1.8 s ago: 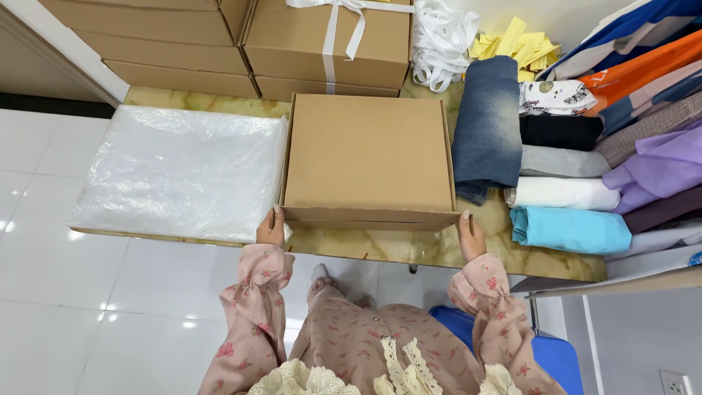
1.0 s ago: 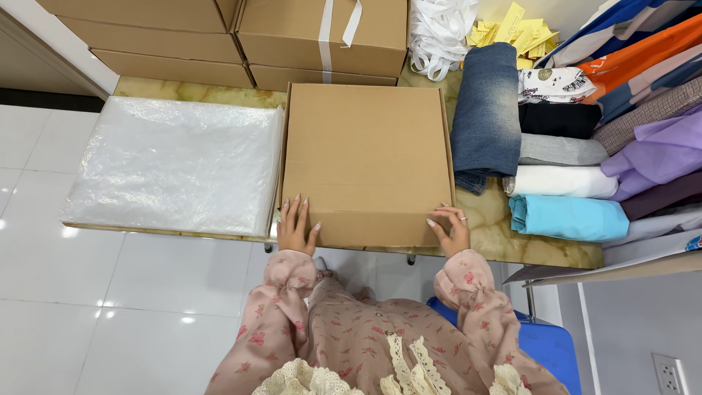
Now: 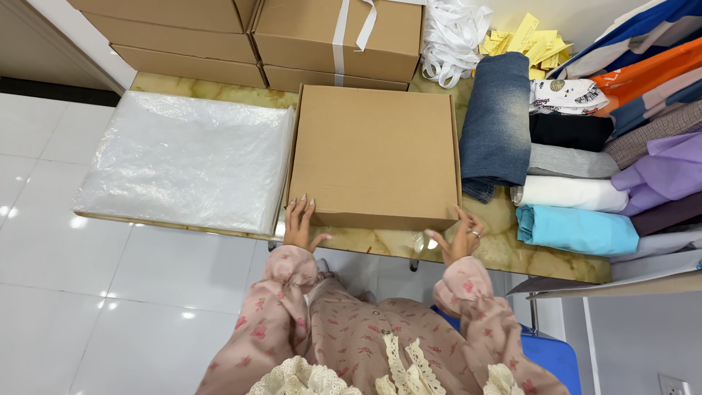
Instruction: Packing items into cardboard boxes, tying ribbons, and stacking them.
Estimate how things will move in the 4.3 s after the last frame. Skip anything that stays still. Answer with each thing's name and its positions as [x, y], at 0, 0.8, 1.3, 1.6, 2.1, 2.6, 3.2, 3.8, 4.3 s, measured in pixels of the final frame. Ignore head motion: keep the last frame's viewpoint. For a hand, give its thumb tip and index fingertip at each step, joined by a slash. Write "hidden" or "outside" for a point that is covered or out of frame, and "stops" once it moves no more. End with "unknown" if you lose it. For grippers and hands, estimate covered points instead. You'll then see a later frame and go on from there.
plain brown cardboard box: [375, 156] [375, 155] [351, 126] [284, 100] [161, 9] outside outside outside outside
left hand: [334, 234]/[314, 203] [315, 217]/[308, 209] [220, 181]/[216, 176] [148, 172]/[162, 168] [49, 132]/[70, 121] outside outside outside outside
right hand: [429, 231]/[456, 207] [450, 207]/[446, 209] [425, 232]/[420, 217] [373, 228]/[376, 197] [301, 162]/[307, 128] outside outside outside outside

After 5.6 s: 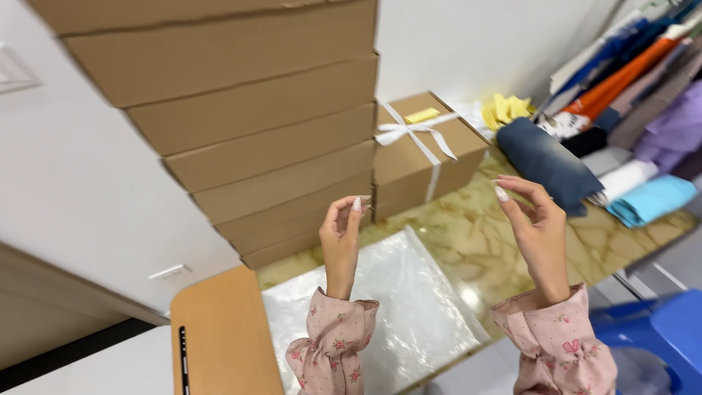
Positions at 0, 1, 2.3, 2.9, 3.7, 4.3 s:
brown cardboard gift box: [424, 145] [424, 145] [418, 130] [438, 146] [515, 208] [516, 222]
white ribbon: [407, 129] [407, 129] [407, 129] [425, 138] [506, 198] [514, 209]
folded yellow note: [422, 115] [422, 115] [422, 115] [441, 126] [509, 179] [507, 192]
left hand: [358, 204]/[361, 197] [441, 185]/[436, 194] [404, 164]/[401, 192] [431, 175]/[416, 196] [523, 258]/[492, 275] [527, 262]/[502, 290]
right hand: [499, 195]/[499, 183] [492, 175]/[499, 188] [432, 171]/[437, 170] [485, 166]/[488, 179] [597, 206]/[577, 222] [578, 215]/[562, 231]

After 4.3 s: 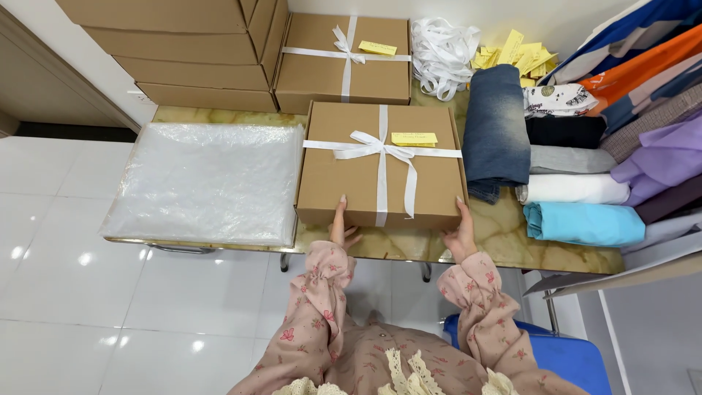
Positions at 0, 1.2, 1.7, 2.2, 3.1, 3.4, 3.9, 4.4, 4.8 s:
brown cardboard gift box: [382, 163] [364, 156] [366, 147] [371, 143] [389, 142] stops
white ribbon: [383, 148] [369, 146] [370, 138] [375, 133] [386, 136] stops
folded yellow note: [415, 138] [410, 134] [410, 134] [410, 134] [405, 139] [409, 122] [520, 67] [536, 62] [536, 62]
left hand: [345, 197]/[339, 222] [308, 179]/[299, 156] [310, 186]/[306, 157] [309, 162]/[309, 151] [386, 128]/[389, 128] [389, 128]/[392, 128] [430, 86]/[433, 87] [443, 76]/[445, 77] [430, 95]/[433, 96]
right hand: [459, 191]/[455, 207] [376, 190]/[379, 181] [380, 184]/[382, 177] [387, 175]/[388, 169] [415, 159]/[408, 151] [419, 153]/[414, 135] [527, 74]/[522, 70] [530, 51]/[530, 46] [548, 56]/[546, 47]

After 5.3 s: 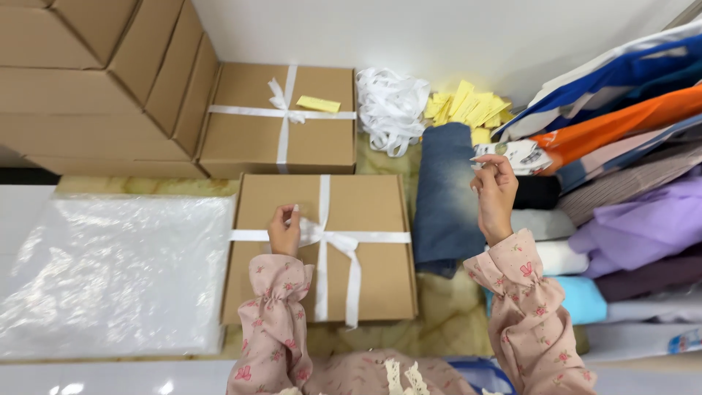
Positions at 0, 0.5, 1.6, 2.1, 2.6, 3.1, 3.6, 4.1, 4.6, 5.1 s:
white ribbon: [324, 236] [332, 227] [313, 239] [314, 242] [307, 240] [311, 241] [319, 237] [320, 241] [325, 232] [322, 233]
left hand: [298, 208]/[297, 206] [323, 229]/[318, 223] [321, 246]/[313, 247] [298, 243]/[291, 240] [267, 232]/[263, 230] [252, 227]/[242, 217] [339, 241]/[325, 240] [338, 250]/[329, 245] [329, 238]/[324, 231] [310, 224]/[312, 221]
right hand: [475, 170]/[476, 160] [370, 230]/[370, 217] [329, 242]/[330, 237] [344, 238]/[348, 230] [321, 242]/[316, 233] [320, 249]/[326, 231] [341, 234]/[343, 233] [330, 221]/[339, 219] [355, 211]/[348, 215] [401, 207]/[379, 201]

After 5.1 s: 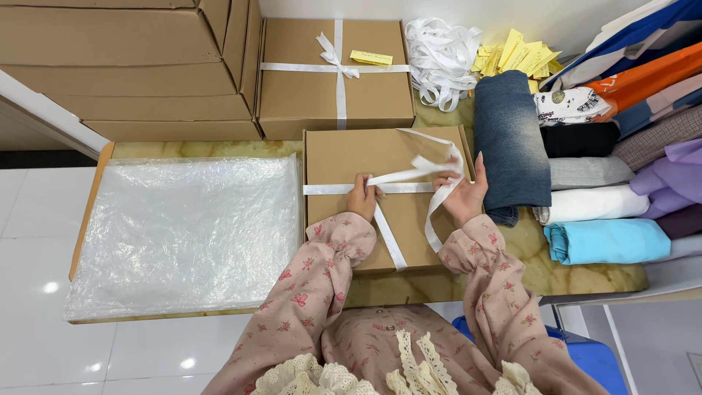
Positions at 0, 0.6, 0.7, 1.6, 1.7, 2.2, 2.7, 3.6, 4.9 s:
white ribbon: [401, 182] [401, 191] [402, 191] [396, 192] [397, 191] [408, 165] [402, 219] [413, 262] [441, 283]
left hand: [371, 182]/[373, 179] [340, 175]/[349, 177] [339, 175]/[343, 176] [332, 182]/[326, 192] [332, 182]/[326, 196] [334, 155]/[327, 174] [318, 203]/[309, 223] [334, 274]/[316, 271] [371, 287]/[363, 283]
right hand: [479, 153]/[453, 150] [519, 158]/[504, 145] [505, 159]/[498, 150] [450, 188]/[469, 190] [453, 187]/[470, 190] [490, 152]/[502, 166] [487, 198]/[489, 213] [503, 241]/[507, 245] [461, 280]/[459, 279]

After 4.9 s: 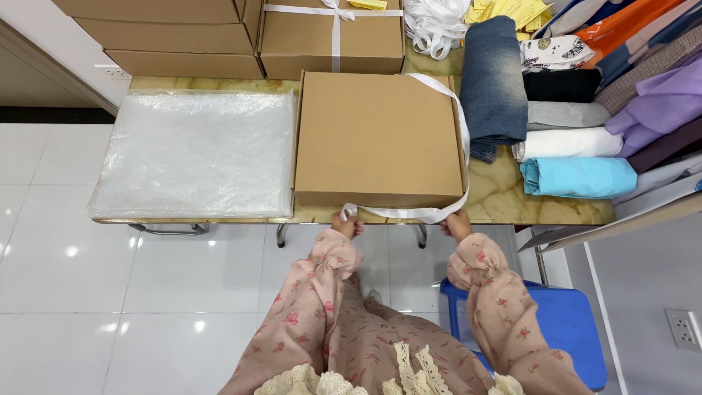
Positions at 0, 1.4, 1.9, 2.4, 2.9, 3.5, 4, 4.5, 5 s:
brown cardboard gift box: [378, 139] [378, 139] [378, 139] [379, 126] [361, 117] [340, 132] [341, 130] [349, 129] [372, 108]
white ribbon: [422, 214] [422, 203] [413, 204] [414, 203] [459, 182] [496, 93] [461, 142] [463, 159] [531, 165]
left hand: [356, 213]/[349, 211] [403, 207]/[401, 207] [403, 214]/[403, 206] [375, 155]/[363, 186] [345, 137]/[332, 166] [306, 150]/[307, 171] [311, 149]/[316, 174] [326, 152]/[317, 180] [374, 137]/[356, 167]
right hand: [443, 214]/[441, 214] [419, 208]/[414, 207] [395, 196]/[397, 200] [407, 193]/[405, 201] [466, 171]/[460, 179] [508, 74]/[509, 77] [450, 166]/[454, 153] [468, 154]/[471, 149] [553, 140]/[552, 149]

